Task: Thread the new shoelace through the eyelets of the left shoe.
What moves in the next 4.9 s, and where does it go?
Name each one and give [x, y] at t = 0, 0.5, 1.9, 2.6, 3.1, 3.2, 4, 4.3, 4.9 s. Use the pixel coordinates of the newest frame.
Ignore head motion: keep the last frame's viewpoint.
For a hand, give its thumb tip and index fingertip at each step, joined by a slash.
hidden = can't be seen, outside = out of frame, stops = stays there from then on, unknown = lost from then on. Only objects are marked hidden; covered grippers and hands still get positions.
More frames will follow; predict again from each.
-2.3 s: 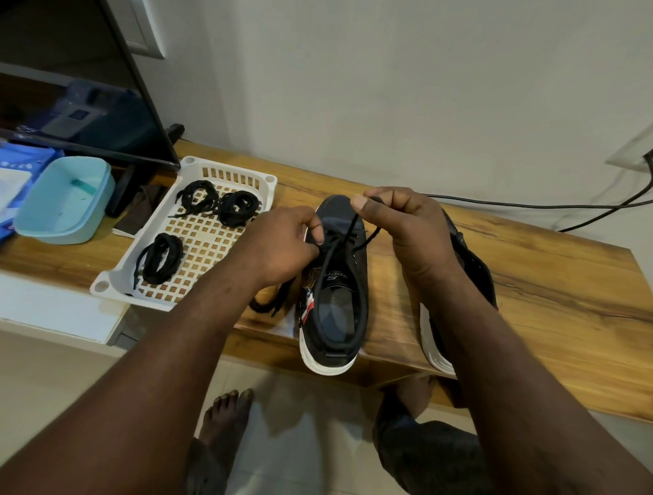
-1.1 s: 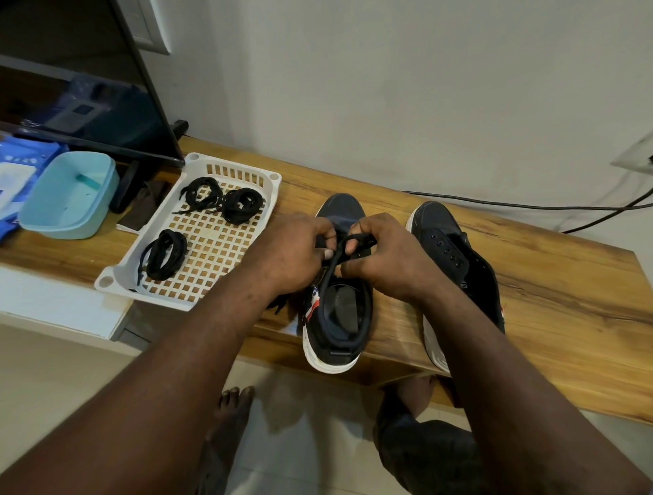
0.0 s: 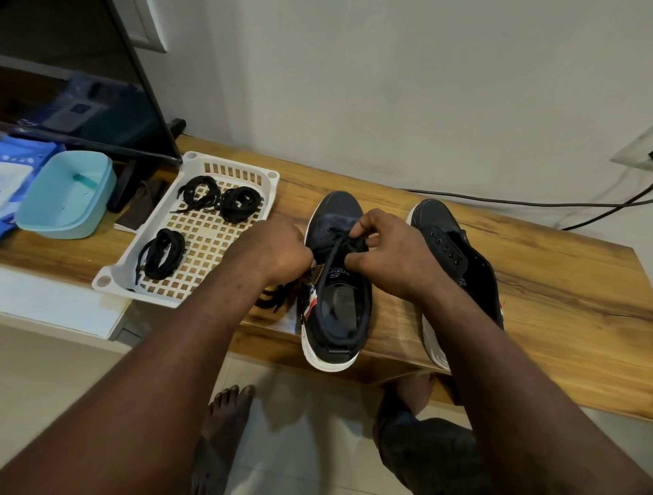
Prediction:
black shoelace: [340, 237] [337, 238] [346, 231] [343, 229] [349, 234] [350, 233] [357, 235] stops
left hand: [310, 257]/[302, 263] [326, 226]/[323, 234] [334, 184]/[345, 177] [333, 193]/[342, 187] [321, 174]/[339, 173] [312, 166]/[339, 158] [350, 225]/[352, 226] [353, 240]/[357, 245] [358, 244]/[359, 247]
right hand: [345, 257]/[353, 234] [343, 256]/[352, 234] [363, 224]/[370, 210] [362, 203]/[359, 195] [393, 201]/[388, 204] [390, 202]/[386, 201] [371, 248]/[373, 258] [377, 255]/[370, 255] [374, 255]/[365, 251]

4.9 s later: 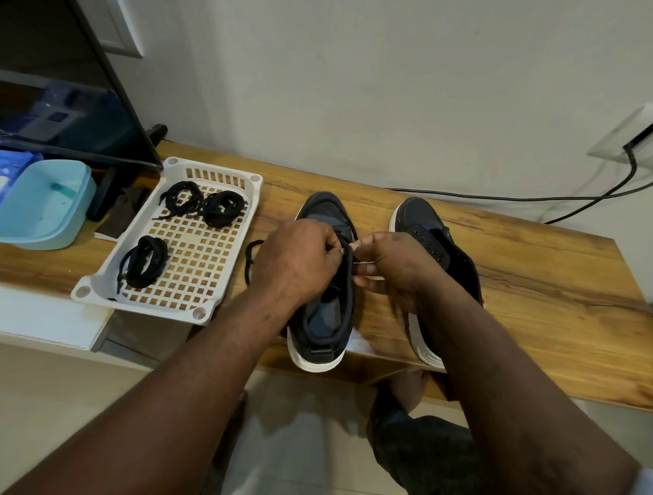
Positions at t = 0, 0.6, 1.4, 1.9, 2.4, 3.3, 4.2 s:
left hand: [341, 245]/[341, 248] [337, 244]/[339, 250] [335, 242]/[336, 246] [333, 220]/[337, 202] [324, 202]/[323, 175] [332, 220]/[332, 188] [335, 237]/[337, 214]
right hand: [357, 255]/[349, 251] [354, 251]/[347, 234] [356, 242]/[353, 241] [372, 252]/[377, 248] [376, 255]/[378, 256] [354, 249]/[353, 244] [373, 264]/[377, 267]

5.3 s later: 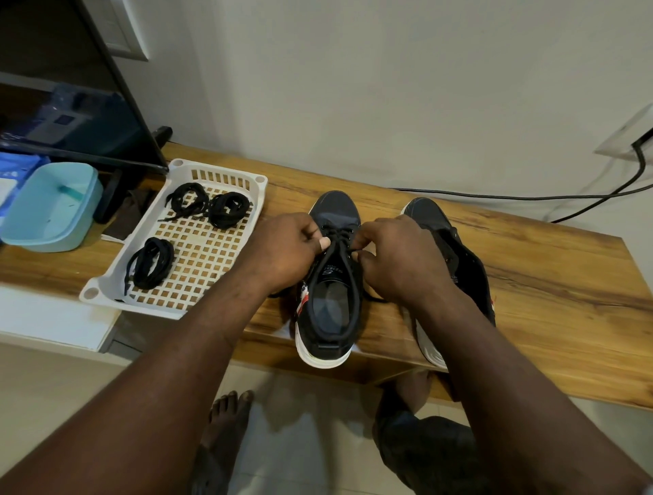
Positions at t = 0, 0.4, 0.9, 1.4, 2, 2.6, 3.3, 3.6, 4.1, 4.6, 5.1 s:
black shoelace: [339, 239] [338, 238] [351, 239] [342, 226] [351, 225] [335, 222] [323, 232] [320, 238] [322, 239] [321, 238] [337, 231]
left hand: [326, 238]/[321, 243] [320, 235]/[316, 241] [307, 207]/[309, 174] [327, 204]/[330, 196] [354, 201]/[358, 178] [331, 214]/[314, 197] [311, 246]/[313, 254] [311, 246]/[312, 252] [313, 245]/[314, 249] [290, 245]/[295, 251] [317, 254]/[320, 256]
right hand: [360, 251]/[356, 249] [372, 243]/[366, 243] [407, 175]/[393, 166] [406, 172]/[393, 167] [394, 178]/[380, 176] [420, 182]/[413, 141] [341, 224]/[339, 220] [332, 246]/[328, 249] [329, 252]/[334, 255] [330, 250]/[336, 255] [370, 195]/[363, 197]

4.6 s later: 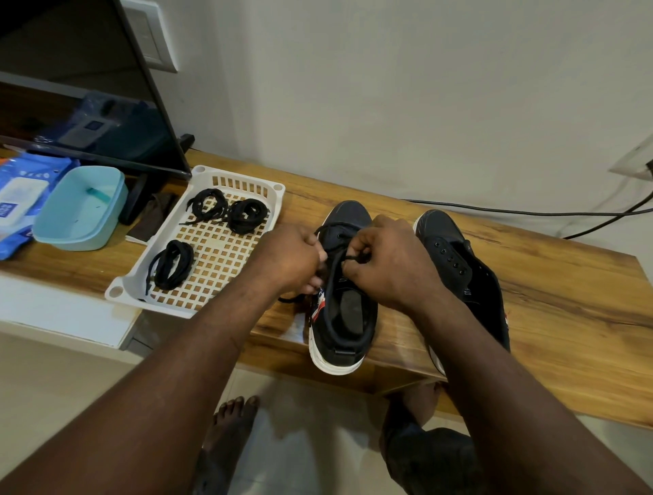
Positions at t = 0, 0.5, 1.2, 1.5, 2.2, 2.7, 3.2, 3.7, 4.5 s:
black shoelace: [338, 246] [355, 240] [358, 243] [343, 247] [345, 251] [343, 250] [345, 246] [340, 253] [348, 254]
left hand: [307, 252]/[311, 258] [334, 262]/[337, 264] [335, 259]/[338, 256] [298, 274]/[296, 272] [334, 258]/[334, 258] [325, 254]/[327, 253] [326, 260]/[333, 265] [323, 259]/[329, 264] [335, 242]/[333, 252]
right hand: [347, 258]/[353, 264] [390, 206]/[382, 208] [378, 212]/[377, 218] [363, 234]/[367, 241] [349, 264]/[358, 263] [343, 268]/[359, 245] [344, 281]/[346, 267] [350, 280]/[351, 279] [350, 281]/[363, 244]

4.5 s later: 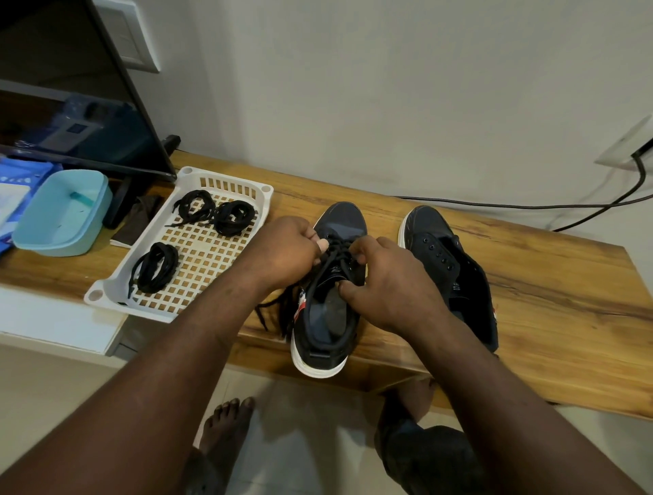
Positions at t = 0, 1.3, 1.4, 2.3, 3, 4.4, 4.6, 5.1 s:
black shoelace: [335, 252] [343, 244] [344, 243] [334, 259] [352, 252] [363, 253] [361, 248] [363, 258]
left hand: [321, 240]/[320, 251] [331, 189]/[347, 183] [328, 188]/[344, 185] [343, 240]/[336, 229] [349, 253]/[349, 260] [349, 259]/[345, 257] [347, 255]/[343, 255] [347, 257]/[340, 248]
right hand: [337, 279]/[349, 242] [378, 224]/[376, 219] [374, 230]/[379, 214] [333, 278]/[351, 261] [366, 272]/[359, 267] [436, 231]/[425, 231] [373, 262]/[374, 231] [395, 260]/[396, 236]

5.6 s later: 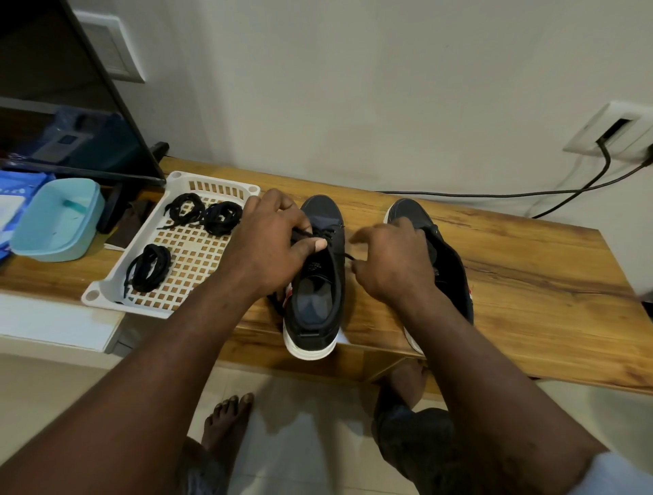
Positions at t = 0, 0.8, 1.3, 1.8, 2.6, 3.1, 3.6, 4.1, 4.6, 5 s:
black shoelace: [333, 247] [331, 245] [326, 244] [324, 244] [324, 239] [330, 238] [364, 229] [411, 218] [421, 175] [434, 87]
left hand: [323, 238]/[309, 231] [320, 243]/[310, 235] [311, 246]/[311, 245] [303, 243]/[308, 231] [300, 213]/[310, 216] [293, 160]/[317, 162] outside unknown
right hand: [351, 256]/[353, 243] [361, 263]/[364, 255] [356, 265]/[355, 267] [360, 259]/[354, 262] [354, 211]/[352, 216] [396, 148]/[371, 144] outside unknown

